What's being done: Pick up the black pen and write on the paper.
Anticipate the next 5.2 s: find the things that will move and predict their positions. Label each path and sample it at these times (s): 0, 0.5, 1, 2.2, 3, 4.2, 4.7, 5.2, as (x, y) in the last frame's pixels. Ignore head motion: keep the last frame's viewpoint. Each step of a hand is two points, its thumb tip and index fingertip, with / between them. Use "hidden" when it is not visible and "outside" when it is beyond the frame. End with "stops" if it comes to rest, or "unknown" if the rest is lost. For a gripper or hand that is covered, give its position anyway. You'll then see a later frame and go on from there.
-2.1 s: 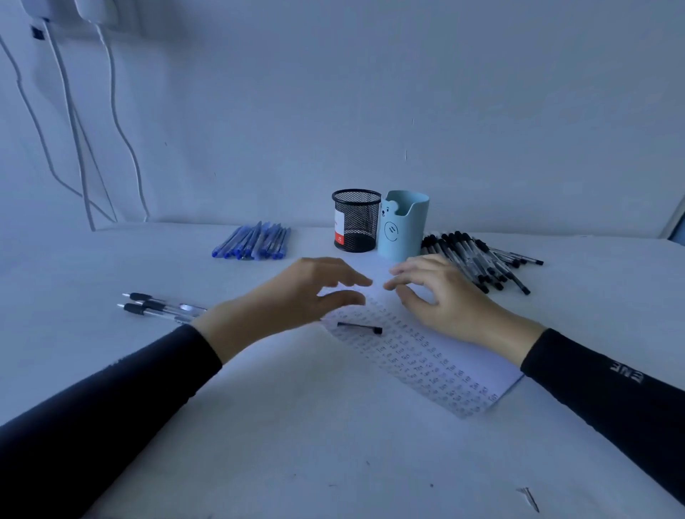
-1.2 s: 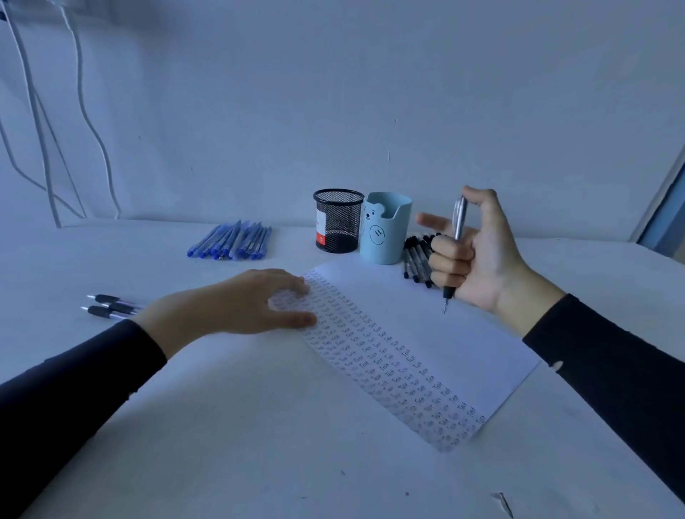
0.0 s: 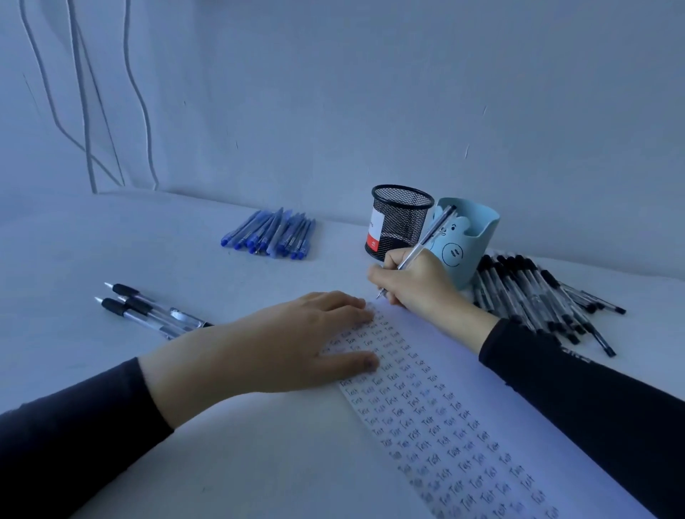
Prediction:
black pen: (415, 250) (411, 251) (415, 250) (422, 233) (530, 225) hidden hidden hidden
black pen: (159, 316) (159, 316) (159, 316) (159, 316) (159, 316) (159, 316) (234, 307) (260, 268)
left hand: (379, 358)/(380, 309) (379, 358)/(377, 311) (380, 358)/(378, 311) (377, 361)/(377, 312) (377, 370)/(378, 310) (282, 321)/(277, 305) (246, 322)/(271, 300) (304, 276)/(309, 267)
right hand: (372, 270)/(393, 285) (368, 274)/(387, 289) (372, 274)/(393, 287) (385, 227)/(390, 254) (527, 202)/(515, 185) (388, 299)/(394, 308) (394, 302)/(397, 310) (400, 292)/(397, 300)

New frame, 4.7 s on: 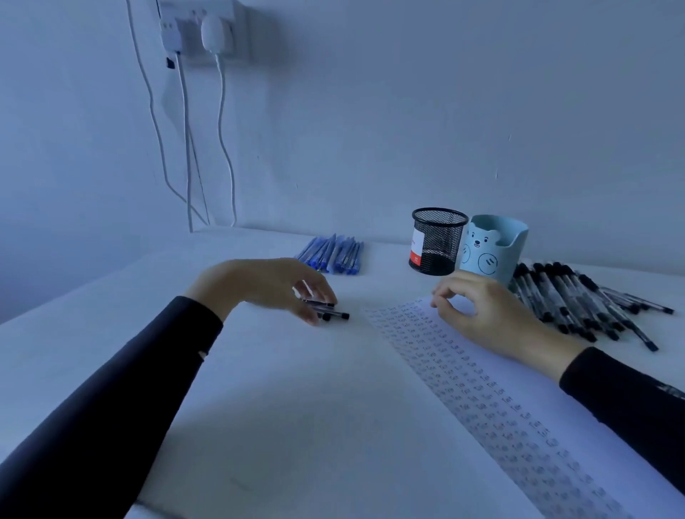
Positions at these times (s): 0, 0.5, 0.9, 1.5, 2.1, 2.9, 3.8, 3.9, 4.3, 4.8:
black pen: (310, 308) (331, 277) (394, 325) (511, 254) (485, 239) (456, 261) (455, 261) (456, 261) (456, 261) (466, 256)
left hand: (317, 322)/(335, 305) (361, 284)/(365, 277) (415, 309)/(425, 296) (409, 309)/(406, 299) (413, 345)/(412, 303) stops
right hand: (436, 304)/(439, 311) (442, 296)/(439, 303) (423, 293)/(424, 302) (507, 198)/(477, 201) (478, 225)/(441, 246) (424, 276)/(443, 286) (425, 278)/(443, 286) (425, 276)/(444, 286) (427, 275)/(449, 283) (428, 262)/(446, 282)

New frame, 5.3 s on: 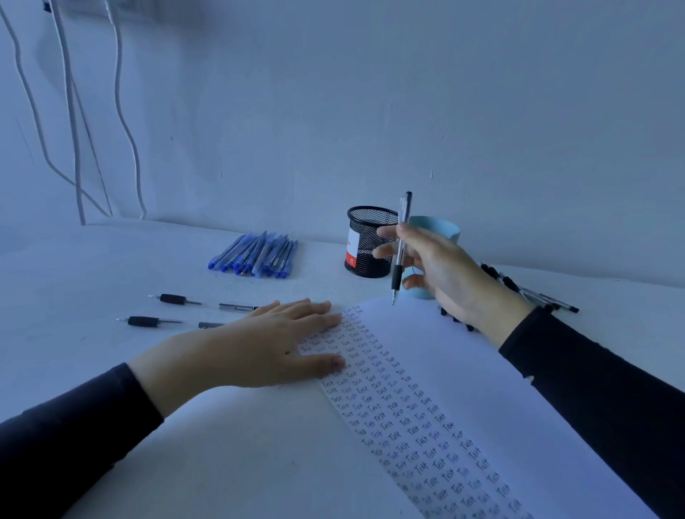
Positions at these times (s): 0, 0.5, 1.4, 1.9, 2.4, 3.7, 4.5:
black pen: (401, 248) (484, 205) hidden hidden hidden hidden hidden
black pen: (209, 304) (209, 304) (209, 304) (224, 309) (338, 323) (412, 281) (394, 273)
left hand: (342, 362)/(346, 312) (343, 364)/(347, 313) (310, 306)/(315, 281) (244, 303)/(248, 304) (325, 301)/(336, 287) (352, 374)/(344, 318) (352, 373)/(348, 317)
right hand: (399, 223)/(377, 233) (477, 204)/(471, 207) (386, 296)/(378, 299) (393, 295)/(386, 299) (360, 296)/(374, 318) (402, 241)/(361, 270) (360, 288)/(383, 301)

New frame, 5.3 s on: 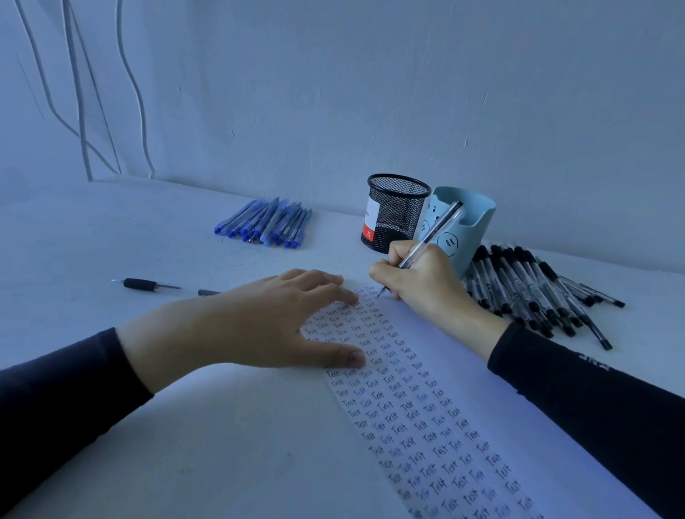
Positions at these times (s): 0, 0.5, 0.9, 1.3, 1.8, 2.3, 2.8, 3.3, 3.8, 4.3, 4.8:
black pen: (420, 248) (422, 247) (425, 246) (419, 240) (562, 169) hidden hidden hidden hidden hidden hidden
black pen: (182, 288) (182, 288) (182, 288) (182, 288) (182, 288) (182, 288) (182, 288) (210, 270) (329, 300) (418, 246) (477, 240)
left hand: (363, 358)/(363, 295) (363, 358)/(363, 296) (362, 359)/(363, 295) (360, 358)/(361, 295) (359, 360)/(362, 297) (360, 359)/(364, 295) (269, 292)/(272, 276) (242, 279)/(259, 278) (328, 271)/(361, 253) (347, 300)/(360, 296) (359, 349)/(366, 301)
right hand: (375, 266)/(400, 281) (378, 265)/(402, 280) (383, 263)/(403, 278) (408, 206)/(385, 221) (544, 149)/(529, 141) (488, 278)/(488, 267) (423, 268)/(424, 279) (421, 267)/(419, 277) (379, 293)/(376, 293) (435, 213)/(435, 219) (476, 167)/(429, 183)

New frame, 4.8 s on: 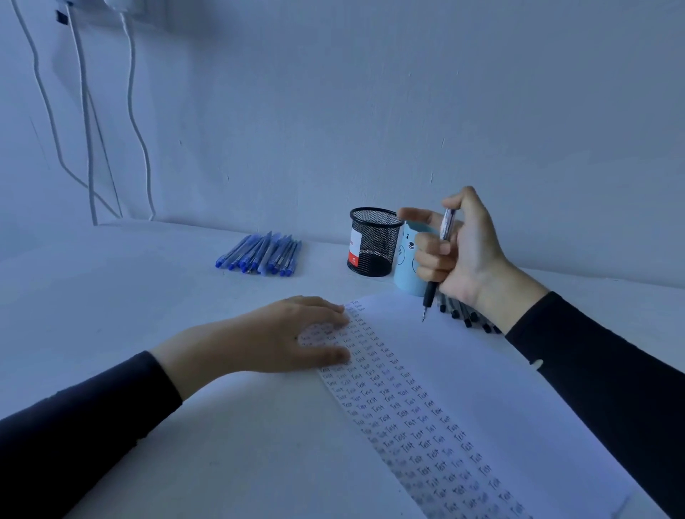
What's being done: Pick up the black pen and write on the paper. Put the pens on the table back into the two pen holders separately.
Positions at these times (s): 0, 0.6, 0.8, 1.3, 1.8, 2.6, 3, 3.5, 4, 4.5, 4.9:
black pen: (438, 260) (395, 263) (408, 267) (398, 271) (399, 270) (400, 269) (401, 269) (407, 259) (498, 242) hidden hidden
sheet of paper with writing: (449, 398) (449, 398) (449, 398) (449, 398) (449, 398) (449, 398) (449, 398) (449, 398) (449, 398) (400, 400) (407, 395)
left hand: (350, 356)/(354, 318) (348, 346)/(353, 312) (349, 347)/(353, 313) (349, 345)/(352, 312) (349, 345)/(352, 313) (349, 345)/(352, 313) (350, 345)/(353, 312) (351, 357)/(352, 313) (350, 354)/(355, 325) (353, 327)/(345, 311) (372, 348)/(358, 297)
right hand: (434, 203)/(398, 217) (375, 263)/(357, 266) (359, 285)/(366, 282) (361, 290)/(377, 300) (360, 290)/(377, 302) (366, 290)/(382, 301) (367, 290)/(382, 299) (399, 228)/(385, 260) (487, 223)/(467, 232) (504, 291)/(460, 267) (434, 347)/(414, 327)

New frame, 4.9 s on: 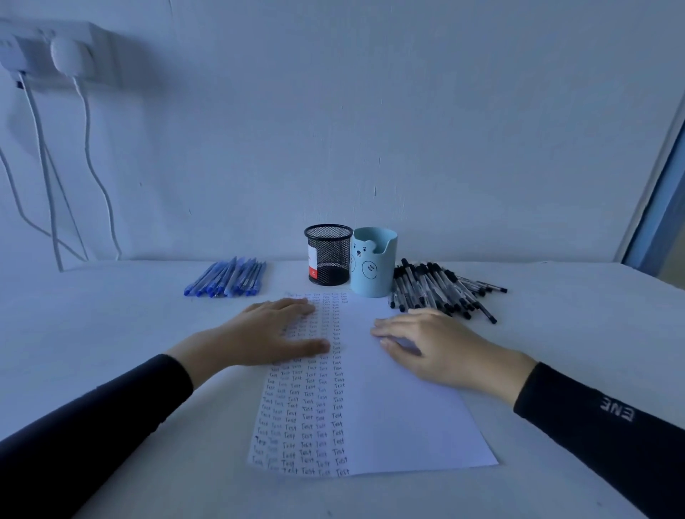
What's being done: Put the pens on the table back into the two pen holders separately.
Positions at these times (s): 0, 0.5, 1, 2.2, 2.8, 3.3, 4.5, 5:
black mesh pen holder: (329, 255) (329, 255) (318, 242) (344, 300) stops
bunch of black pens: (471, 286) (471, 286) (471, 286) (474, 285) (486, 291) (490, 260) (366, 257) (362, 262)
left hand: (327, 345)/(318, 305) (336, 266)/(297, 237) (331, 250)/(299, 229) (350, 313)/(329, 281) stops
right hand: (383, 338)/(366, 324) (449, 280)/(430, 280) (479, 265)/(479, 270) (456, 287)/(459, 286) (470, 290)/(476, 288) (482, 260)/(482, 260) (348, 205)/(342, 219) (366, 237)/(339, 249)

